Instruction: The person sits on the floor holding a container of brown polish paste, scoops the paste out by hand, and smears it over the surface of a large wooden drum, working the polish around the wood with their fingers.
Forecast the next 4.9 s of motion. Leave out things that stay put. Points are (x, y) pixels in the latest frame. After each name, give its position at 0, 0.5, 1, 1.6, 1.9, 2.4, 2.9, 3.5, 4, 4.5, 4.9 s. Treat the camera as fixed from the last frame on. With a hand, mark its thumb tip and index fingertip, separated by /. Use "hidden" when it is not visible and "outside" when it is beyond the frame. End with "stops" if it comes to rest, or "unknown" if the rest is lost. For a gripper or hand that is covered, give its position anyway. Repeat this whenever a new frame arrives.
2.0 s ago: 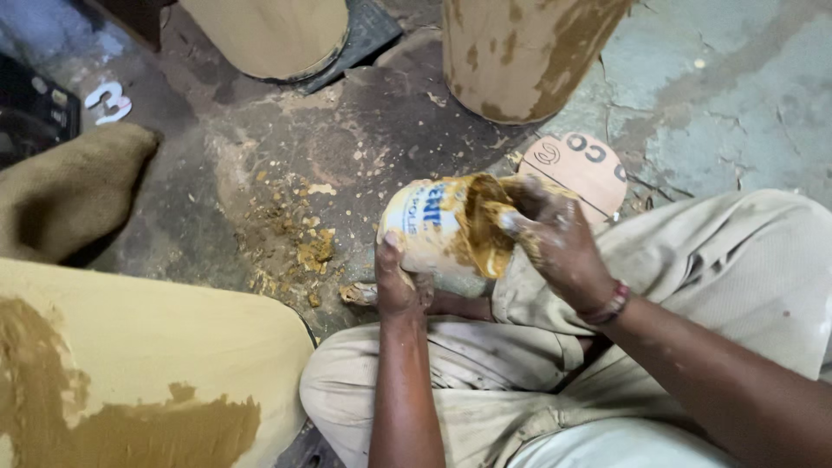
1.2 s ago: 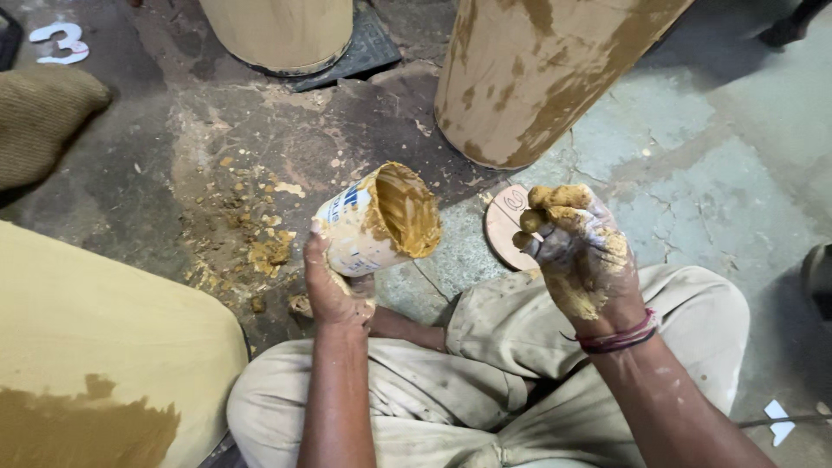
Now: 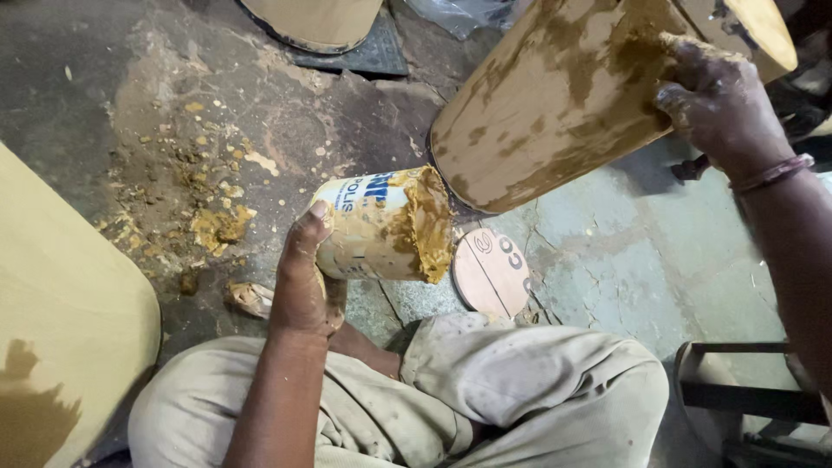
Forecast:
white polish container with blue lettering: (382, 225) (396, 225) (410, 232) (413, 238) (413, 239) (414, 241) (413, 243) (416, 247) stops
left hand: (313, 212)/(343, 195) (326, 211)/(355, 189) (348, 213)/(370, 191) (358, 218)/(390, 195) (359, 219)/(391, 196) (362, 219)/(391, 197) (362, 224)/(391, 201) (364, 223)/(399, 200) (368, 226)/(400, 204) stops
right hand: (653, 87)/(648, 50) (668, 55)/(684, 46) (667, 46)/(674, 45) (667, 53)/(676, 47) (676, 60)/(685, 51) (680, 80)/(688, 67) (691, 95)/(698, 78) (683, 106)/(681, 79) (695, 89)/(695, 59) (684, 63)/(675, 46) (697, 105)/(696, 82)

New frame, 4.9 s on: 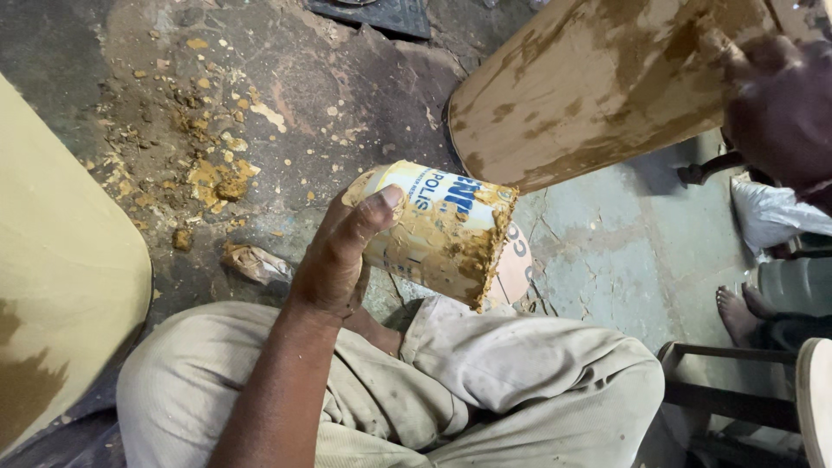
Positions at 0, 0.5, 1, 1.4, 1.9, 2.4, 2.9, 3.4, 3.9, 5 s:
white polish container with blue lettering: (434, 230) (437, 232) (439, 232) (440, 234) (438, 236) (437, 238) (440, 240) (440, 242) (446, 243) (451, 249)
left hand: (390, 199)/(418, 178) (392, 201)/(422, 182) (392, 201)/(417, 180) (393, 203)/(417, 181) (390, 203)/(413, 182) (392, 204)/(414, 182) (394, 209)/(417, 185) (396, 210)/(423, 189) (400, 208)/(426, 184) (411, 215)/(440, 195)
right hand: (728, 106)/(732, 82) (739, 94)/(741, 59) (730, 66)/(729, 35) (736, 73)/(725, 41) (719, 84)/(720, 71) (728, 91)/(725, 67) (722, 97)/(728, 84) (725, 93)/(722, 68) (723, 53)/(724, 40) (724, 43)/(734, 33)

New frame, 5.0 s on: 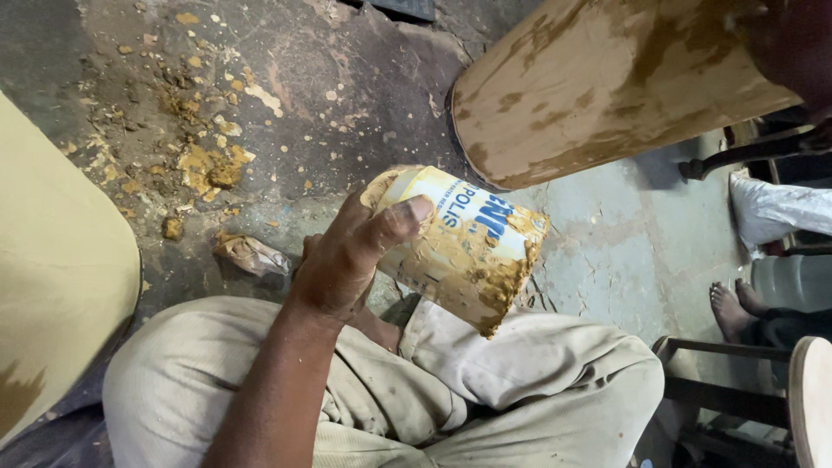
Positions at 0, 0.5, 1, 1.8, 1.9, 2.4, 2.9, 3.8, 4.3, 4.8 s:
left hand: (417, 210)/(445, 188) (419, 212)/(443, 190) (421, 214)/(443, 188) (418, 217)/(442, 204) (419, 218)/(443, 205) (423, 219)/(439, 197) stops
right hand: (737, 35)/(747, 24) (732, 42)/(744, 29) (734, 46)/(747, 33) (735, 52)/(755, 34) (737, 48)/(760, 28) (753, 88)/(744, 61) (739, 90)/(730, 57) (739, 101)/(731, 61) (730, 104)/(723, 67) (737, 95)/(730, 66)

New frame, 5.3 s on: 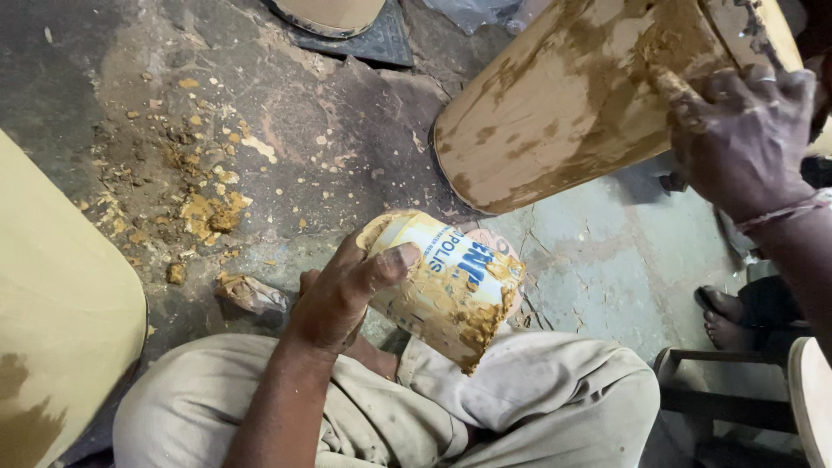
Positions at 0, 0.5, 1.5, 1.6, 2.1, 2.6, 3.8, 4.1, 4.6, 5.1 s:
white polish container with blue lettering: (439, 286) (438, 288) (437, 290) (436, 288) (436, 291) (437, 292) (439, 295) (438, 294) (434, 295) (378, 219)
left hand: (407, 257)/(421, 224) (404, 258)/(423, 224) (403, 259)/(419, 225) (401, 257)/(418, 225) (401, 256)/(405, 226) (402, 259)/(419, 229) (406, 262)/(417, 231) (405, 262)/(419, 231) (400, 261)/(416, 226) (288, 212)/(331, 191)
right hand: (690, 117)/(685, 96) (668, 110)/(674, 92) (660, 120)/(671, 104) (659, 116)/(687, 126) (658, 125)/(690, 133) (651, 122)/(653, 107) (661, 118)/(664, 73) (657, 136)/(652, 76) (639, 130)/(634, 88) (549, 253)/(541, 203)

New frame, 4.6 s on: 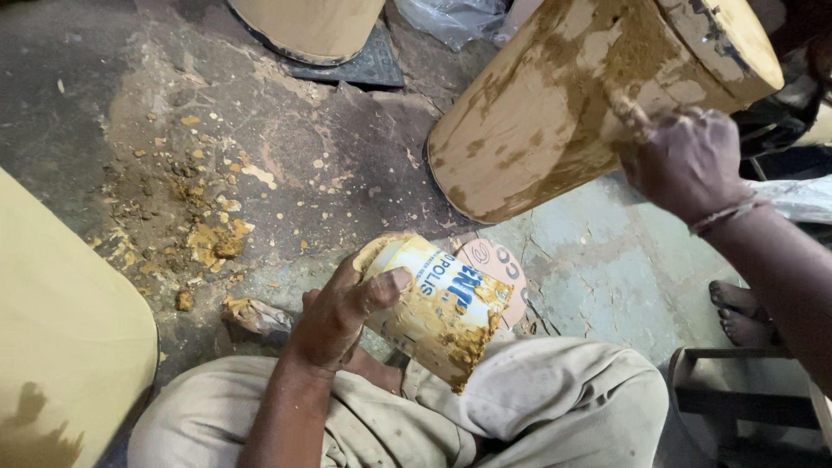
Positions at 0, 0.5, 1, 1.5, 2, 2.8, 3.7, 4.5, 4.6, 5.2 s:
white polish container with blue lettering: (433, 307) (377, 236) (370, 266) (381, 277) (362, 271) (342, 290) (351, 276) (342, 243) (343, 247) (396, 233)
left hand: (396, 276)/(413, 240) (289, 235)/(330, 212) (281, 247)/(329, 215) (318, 264)/(343, 215) (296, 260)/(324, 217) (272, 270)/(310, 233) (280, 258)/(317, 226) (264, 238)/(286, 216) (269, 241)/(296, 215) (321, 225)/(349, 206)
right hand: (628, 133)/(619, 92) (548, 259)/(536, 210) (505, 338)/(502, 294) (449, 360)/(450, 338) (429, 384)/(415, 342) (392, 378)/(398, 352) (424, 406)/(399, 345) (526, 362)/(466, 314) (570, 330)/(500, 276) (463, 354)/(483, 249)

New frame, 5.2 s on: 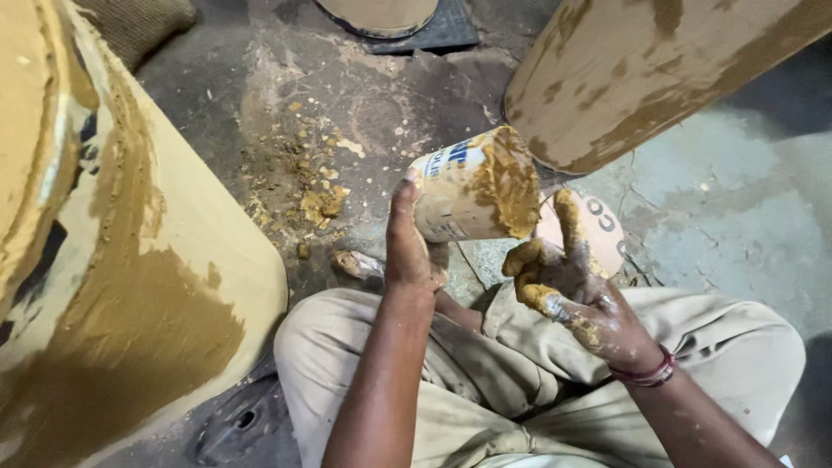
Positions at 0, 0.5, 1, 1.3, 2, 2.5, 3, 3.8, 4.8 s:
white polish container with blue lettering: (473, 187) (470, 195) (467, 202) (469, 201) (483, 219) (470, 213) (440, 199) (459, 211) (463, 211)
left hand: (403, 183)/(429, 166) (407, 186)/(422, 171) (406, 190)/(426, 172) (409, 194)/(428, 173) (438, 207)/(444, 167) (420, 201)/(435, 173) (381, 186)/(401, 167) (408, 185)/(434, 168) (409, 184)/(438, 166)
right hand: (538, 296)/(561, 195) (520, 305)/(520, 261) (535, 321)/(533, 259) (539, 324)/(535, 271) (562, 318)/(547, 277) (628, 290)/(562, 254) outside (831, 8)/outside outside

